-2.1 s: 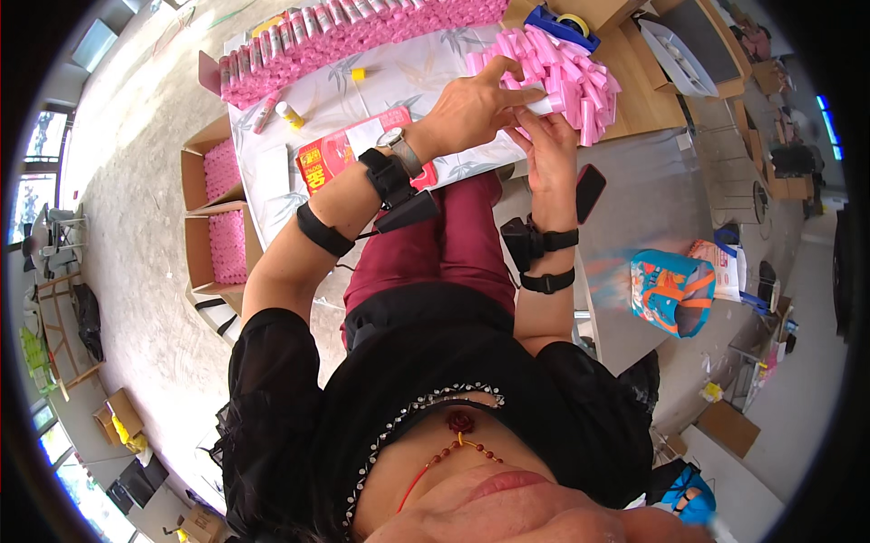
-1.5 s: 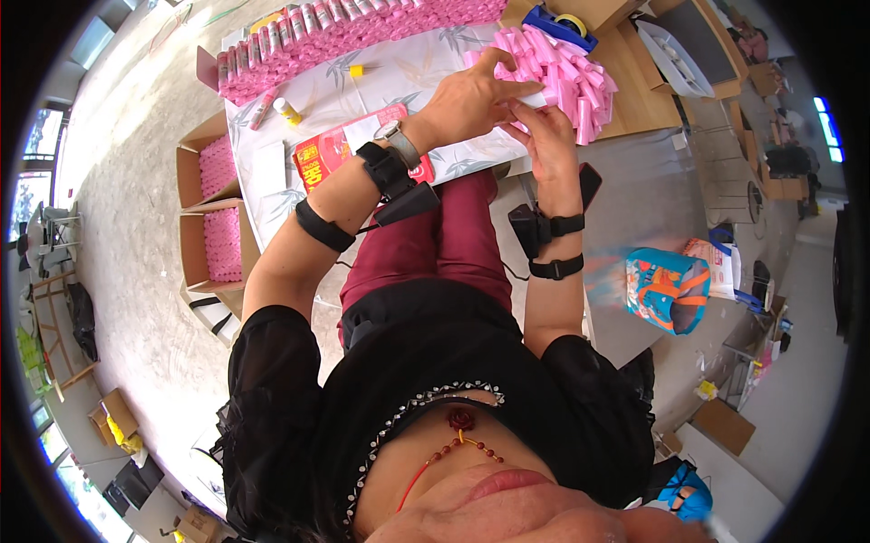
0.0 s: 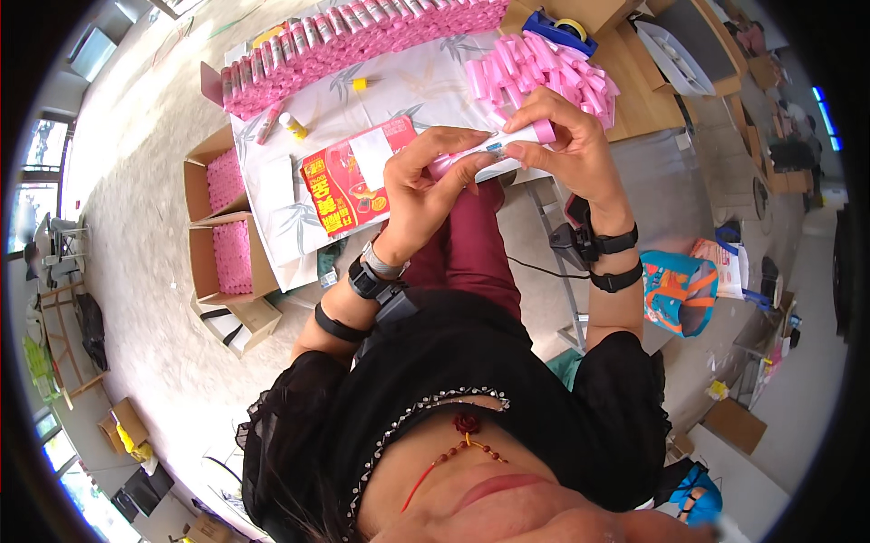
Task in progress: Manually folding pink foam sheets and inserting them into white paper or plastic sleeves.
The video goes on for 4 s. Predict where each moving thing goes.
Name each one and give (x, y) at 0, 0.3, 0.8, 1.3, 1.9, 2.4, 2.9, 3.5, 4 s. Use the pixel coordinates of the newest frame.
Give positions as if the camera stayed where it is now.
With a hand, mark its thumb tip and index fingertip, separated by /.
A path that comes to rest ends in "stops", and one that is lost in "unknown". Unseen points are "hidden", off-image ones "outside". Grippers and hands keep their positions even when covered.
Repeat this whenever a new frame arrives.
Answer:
pink foam roll with white label: (495, 148) (492, 151) (478, 168) (466, 165) (450, 136) (474, 26) outside hidden hidden
left hand: (482, 163)/(481, 143) (481, 162)/(480, 147) (474, 195)/(472, 157) (447, 185)/(444, 153) (433, 160)/(417, 134) (403, 143)/(385, 122) (411, 161)/(407, 146) (411, 166)/(408, 154) (413, 191)/(411, 180)
right hand: (508, 157)/(509, 130) (508, 159)/(502, 136) (495, 163)/(485, 150) (491, 177)/(477, 150) (476, 139)/(475, 111) (492, 41)/(495, 34) outside outside (537, 92)/(538, 90)

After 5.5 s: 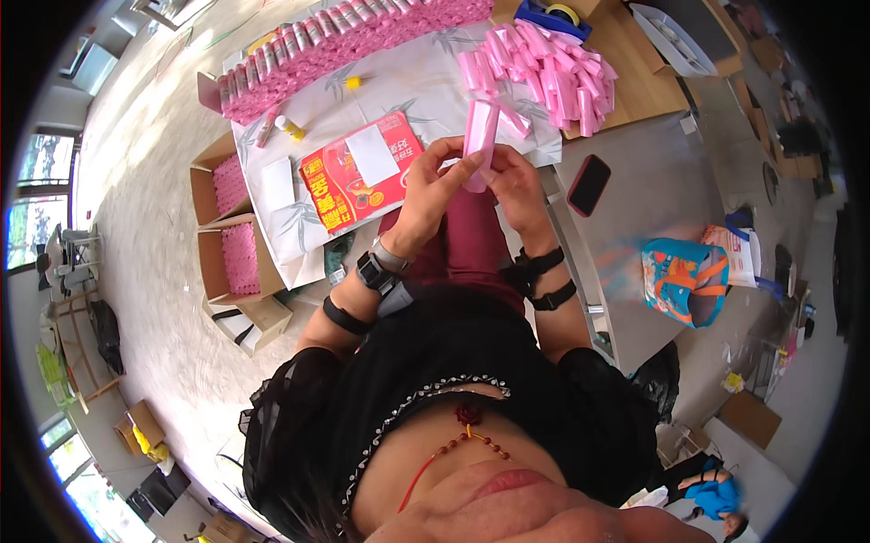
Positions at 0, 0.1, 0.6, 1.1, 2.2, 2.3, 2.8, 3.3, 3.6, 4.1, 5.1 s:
pink foam roll: (478, 143) (467, 145) (441, 153) (437, 151) (430, 160) (440, 153) (472, 172) (505, 193) (506, 195) (502, 186) (409, 214)
left hand: (476, 158)/(471, 142) (465, 161)/(464, 148) (440, 166)/(434, 151) (405, 154)/(397, 141) (425, 178)/(423, 160) (427, 173)/(434, 155) (458, 179)/(475, 163) (487, 178)/(504, 175) (494, 179)/(503, 178) (480, 182)/(489, 175) (405, 226)/(398, 207)
right hand: (487, 169)/(481, 146) (471, 177)/(467, 150) (454, 156)/(456, 128) (447, 149)/(451, 132) (445, 156)/(443, 150) (453, 151)/(451, 148) (483, 164)/(479, 165) (518, 193)/(509, 188) (522, 195)/(511, 190) (539, 191)/(527, 190) (415, 213)/(410, 205)

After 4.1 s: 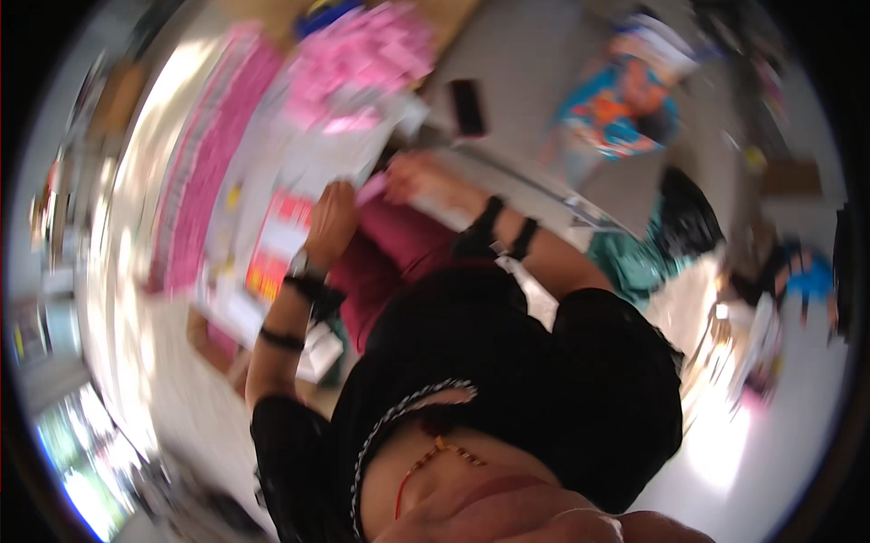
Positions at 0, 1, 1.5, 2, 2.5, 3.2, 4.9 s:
pink foam roll: (367, 191) (334, 272) (334, 270) (329, 280) (322, 281) (311, 278) (288, 258)
left hand: (352, 204)/(351, 194) (340, 282)/(323, 275) (338, 283)/(322, 280) (335, 289)/(320, 286) (333, 292)/(319, 285) (310, 292)/(297, 276) (307, 271)/(295, 263)
right hand: (395, 167)/(387, 175) (336, 267)/(328, 266) (338, 265)/(334, 263) (335, 272)/(326, 268) (329, 272)/(321, 265) (327, 284)/(334, 280) (298, 247)/(285, 250)

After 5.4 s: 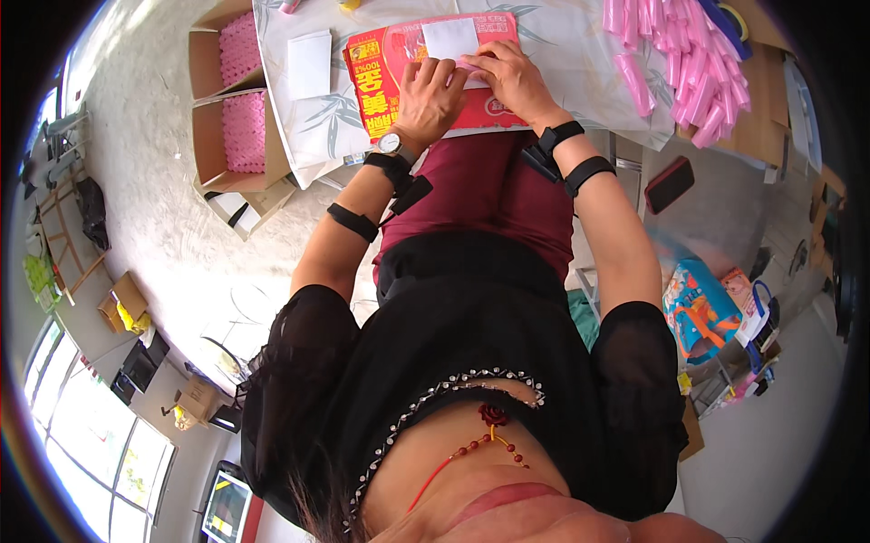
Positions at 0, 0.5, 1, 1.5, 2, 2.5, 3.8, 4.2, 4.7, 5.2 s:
left hand: (459, 91)/(463, 77) (455, 76)/(450, 71) (455, 68)/(443, 65) (454, 65)/(438, 56) (415, 51)/(415, 36) (441, 68)/(429, 56) (448, 77)/(445, 61) (448, 83)/(462, 63) (449, 67)/(457, 56) (446, 52)/(453, 45)
right hand: (478, 72)/(464, 57) (488, 71)/(465, 57) (483, 78)/(466, 55) (477, 61)/(471, 52) (470, 59)/(471, 52) (470, 61)/(470, 53) (470, 59)/(472, 52) (471, 55)/(472, 49) stops

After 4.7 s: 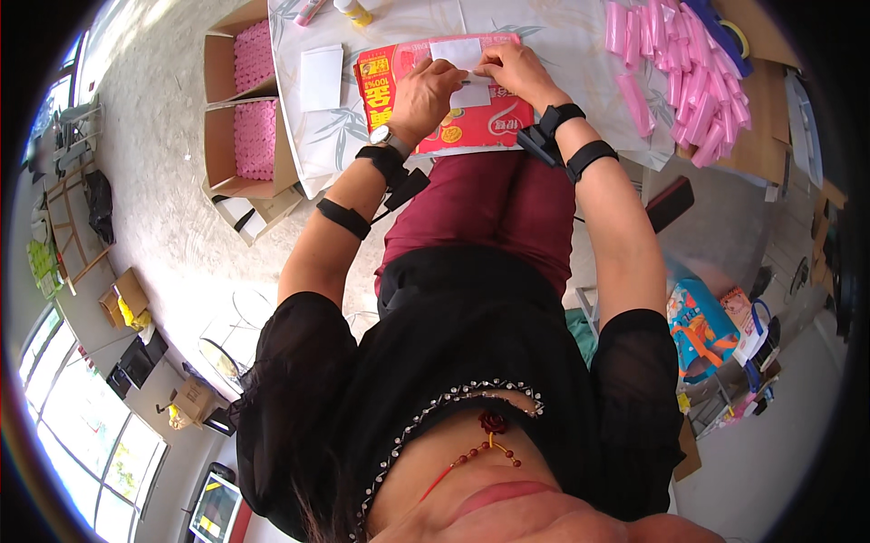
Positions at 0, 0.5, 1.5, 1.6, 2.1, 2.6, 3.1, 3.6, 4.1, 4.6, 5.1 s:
pink foam roll: (464, 77) (463, 69) (468, 68) (470, 68) (469, 66) outside (580, 54) (696, 161) (691, 167) (690, 180) (701, 182)
white paper label: (459, 68) (464, 68) (468, 62) (470, 61) (470, 58) outside (567, 25) (705, 144) (699, 157) (698, 171) (711, 171)
left hand: (458, 85)/(466, 75) (456, 70)/(463, 63) (456, 76)/(463, 64) (459, 76)/(465, 64) (463, 73)/(462, 57) (375, 5)/outside (545, 79)/(568, 55) (653, 172)/(712, 171) (651, 181)/(710, 181) (655, 197)/(709, 189) (658, 200)/(728, 205)
right hand: (479, 72)/(484, 68) (484, 70)/(479, 60) (479, 88)/(478, 81) (475, 99)/(474, 91) (462, 107)/(470, 80) (466, 102)/(472, 79) (574, 94)/(560, 51) (682, 172)/(688, 133) (676, 177)/(690, 140) (684, 186)/(695, 148) (685, 193)/(706, 158)

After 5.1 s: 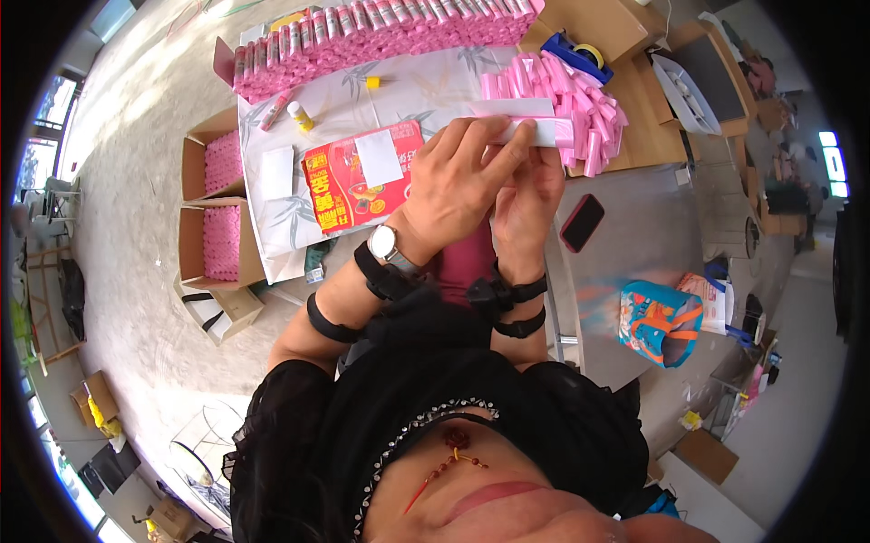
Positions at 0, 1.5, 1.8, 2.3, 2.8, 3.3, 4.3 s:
pink foam roll: (521, 132) (539, 132) (550, 138) (552, 139) (549, 140) (549, 138) (540, 135)
white paper label: (519, 118) (535, 119) (546, 126) stops
left hand: (498, 158)/(532, 124) (510, 167)/(552, 129) (517, 164)/(560, 135) (519, 156)/(562, 133) (521, 162)/(564, 133) (522, 154)/(560, 133) (516, 148)/(548, 127)
right hand: (519, 148)/(527, 121) (526, 143)/(544, 117) (540, 150)/(557, 122) (544, 150)/(559, 121) (547, 150)/(559, 125) (547, 146)/(556, 123) (542, 142)/(547, 126)

